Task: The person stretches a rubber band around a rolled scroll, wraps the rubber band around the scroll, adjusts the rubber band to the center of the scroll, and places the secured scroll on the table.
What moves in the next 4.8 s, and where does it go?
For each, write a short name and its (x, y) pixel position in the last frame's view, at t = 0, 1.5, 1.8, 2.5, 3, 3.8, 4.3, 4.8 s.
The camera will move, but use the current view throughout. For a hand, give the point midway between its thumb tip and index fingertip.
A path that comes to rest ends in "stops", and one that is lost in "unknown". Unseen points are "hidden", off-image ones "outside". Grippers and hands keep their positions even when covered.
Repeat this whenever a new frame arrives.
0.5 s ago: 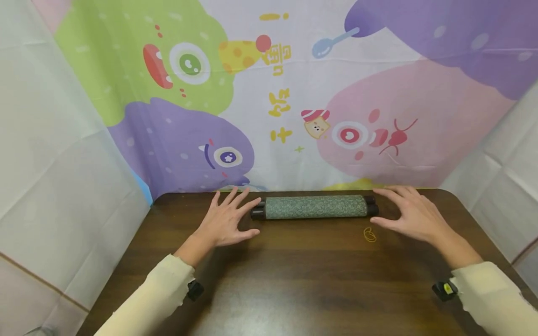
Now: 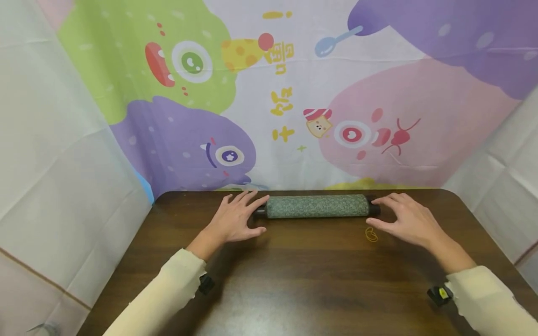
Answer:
left hand: (265, 210) (285, 209) (285, 207) stops
right hand: (363, 210) (359, 229) (362, 231) (363, 233) (363, 233) (365, 229) stops

